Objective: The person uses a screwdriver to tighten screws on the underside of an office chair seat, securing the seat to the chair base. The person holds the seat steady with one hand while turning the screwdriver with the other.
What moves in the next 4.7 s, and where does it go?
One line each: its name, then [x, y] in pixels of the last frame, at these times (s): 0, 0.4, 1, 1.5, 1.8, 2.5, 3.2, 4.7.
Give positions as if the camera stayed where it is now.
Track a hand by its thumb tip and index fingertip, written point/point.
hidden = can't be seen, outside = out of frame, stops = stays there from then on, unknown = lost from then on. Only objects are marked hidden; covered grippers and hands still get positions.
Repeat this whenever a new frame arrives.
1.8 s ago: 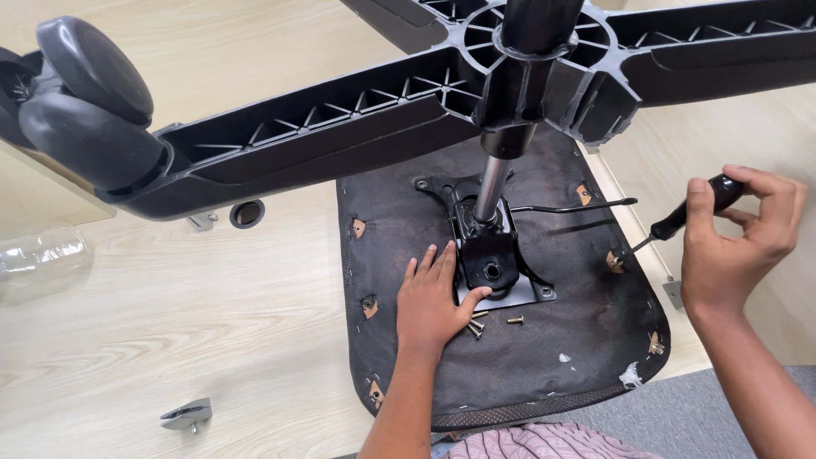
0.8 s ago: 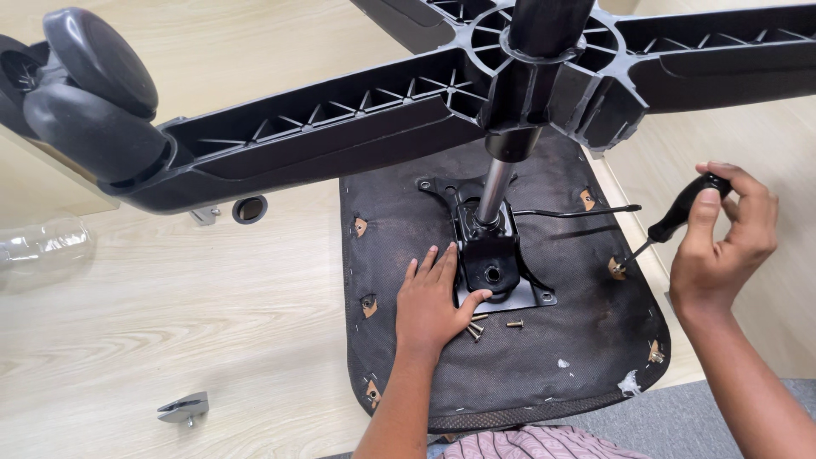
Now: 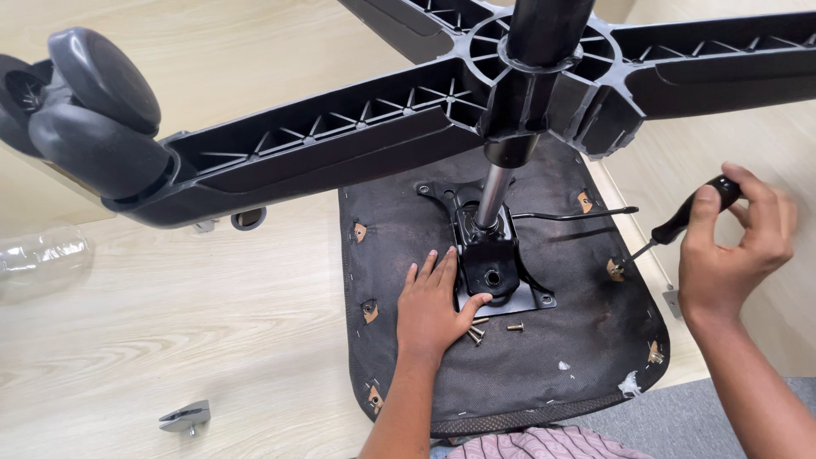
brass-colored screw: [618, 268] [618, 266] [625, 268] [624, 266] [627, 264] [630, 264] stops
right hand: [710, 193]/[720, 174] [711, 196]/[721, 190] [730, 202]/[742, 187] [719, 195]/[717, 187] [713, 188]/[725, 177] [706, 186]/[723, 178] [717, 182]/[723, 164] [703, 180]/[712, 168]

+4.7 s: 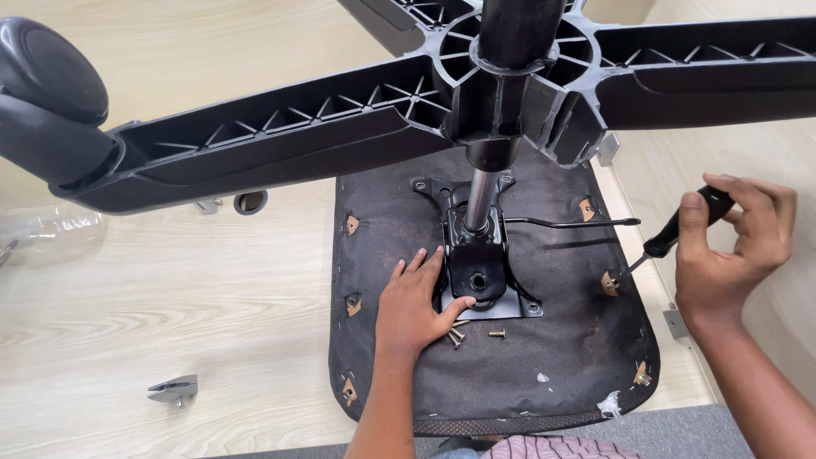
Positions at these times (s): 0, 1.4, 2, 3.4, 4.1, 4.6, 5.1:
black-handled screwdriver: [667, 237] [670, 235] [688, 236] [639, 273] [529, 287] [535, 286] [670, 265]
brass-colored screw: [615, 280] [617, 282] [617, 285] [610, 284] [511, 314] [514, 337] [514, 337]
right hand: [695, 192]/[707, 180] [703, 200]/[720, 181] [746, 182]/[733, 176] [605, 291]/[619, 289] [514, 319]/[516, 303] [516, 305]/[512, 282] [658, 218]/[662, 196]

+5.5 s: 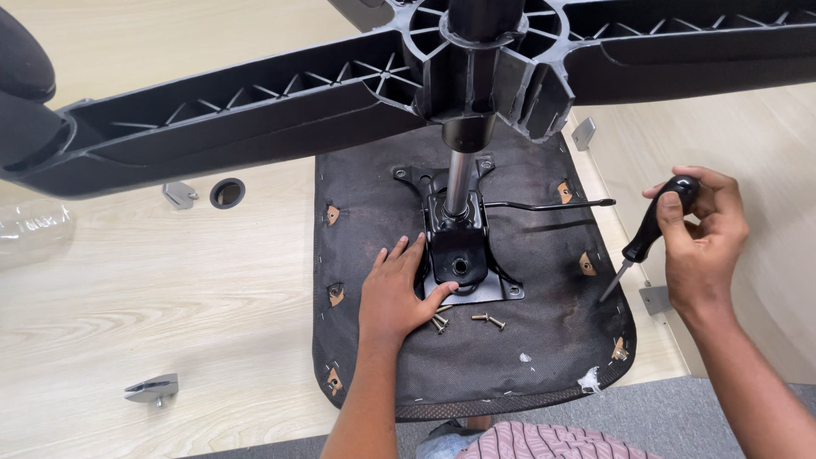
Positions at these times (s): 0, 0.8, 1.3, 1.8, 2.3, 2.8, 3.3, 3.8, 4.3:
black-handled screwdriver: [643, 238] [694, 295] [678, 299] [683, 306] [684, 303] [669, 315] [666, 316] [664, 315] [662, 306]
right hand: [664, 192]/[677, 181] [733, 251]/[750, 242] [715, 249]/[733, 245] [722, 257]/[737, 253] [724, 258]/[739, 252] [691, 279]/[722, 274] [687, 279]/[710, 272] [695, 276]/[707, 268] [691, 255]/[712, 252]

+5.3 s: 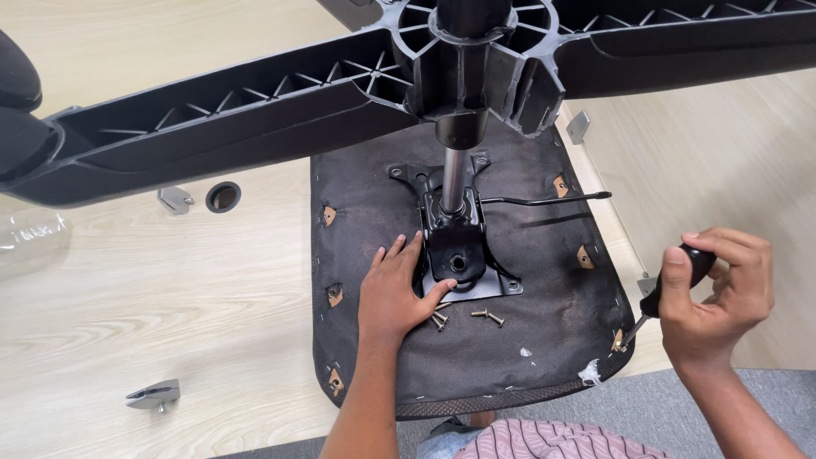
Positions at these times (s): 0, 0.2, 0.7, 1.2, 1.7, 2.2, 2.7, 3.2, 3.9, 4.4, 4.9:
right hand: [682, 247]/[693, 243] [701, 254]/[706, 245] [705, 257]/[702, 242] [695, 255]/[707, 249] [690, 251]/[704, 242] [693, 259]/[706, 242] [715, 259]/[709, 245] [687, 254]/[704, 241] [696, 255]/[701, 238] [697, 258]/[703, 242] [687, 257]/[700, 239]

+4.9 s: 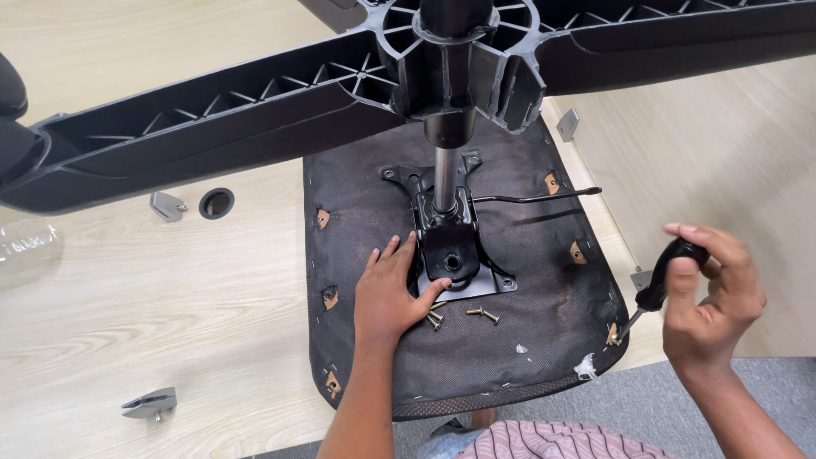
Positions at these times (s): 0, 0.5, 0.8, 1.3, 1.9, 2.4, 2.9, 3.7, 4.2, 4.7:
right hand: [675, 250]/[688, 232] [676, 252]/[695, 241] [702, 255]/[703, 236] [694, 252]/[698, 239] [688, 247]/[700, 233] [695, 246]/[699, 233] [708, 245]/[705, 231] [710, 250]/[718, 229] [700, 250]/[708, 233] [681, 249]/[701, 235]

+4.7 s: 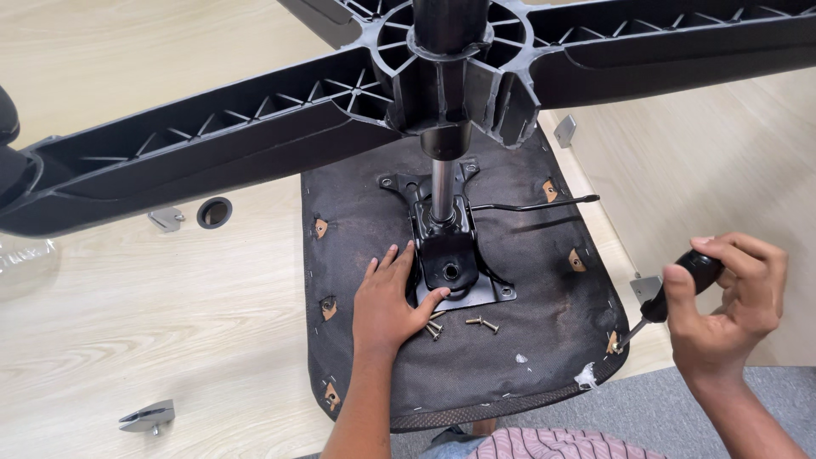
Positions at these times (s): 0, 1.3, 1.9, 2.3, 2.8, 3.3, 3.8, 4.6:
black-handled screwdriver: [659, 305] [660, 300] [662, 294] [661, 296] [664, 295] [667, 298] [668, 297] [637, 287]
right hand: [681, 261]/[701, 246] [679, 254]/[700, 240] [692, 253]/[704, 231] [689, 254]/[697, 230] [698, 252]/[702, 234] [708, 256]/[707, 234] [723, 258]/[711, 237] [598, 290]/[621, 297]

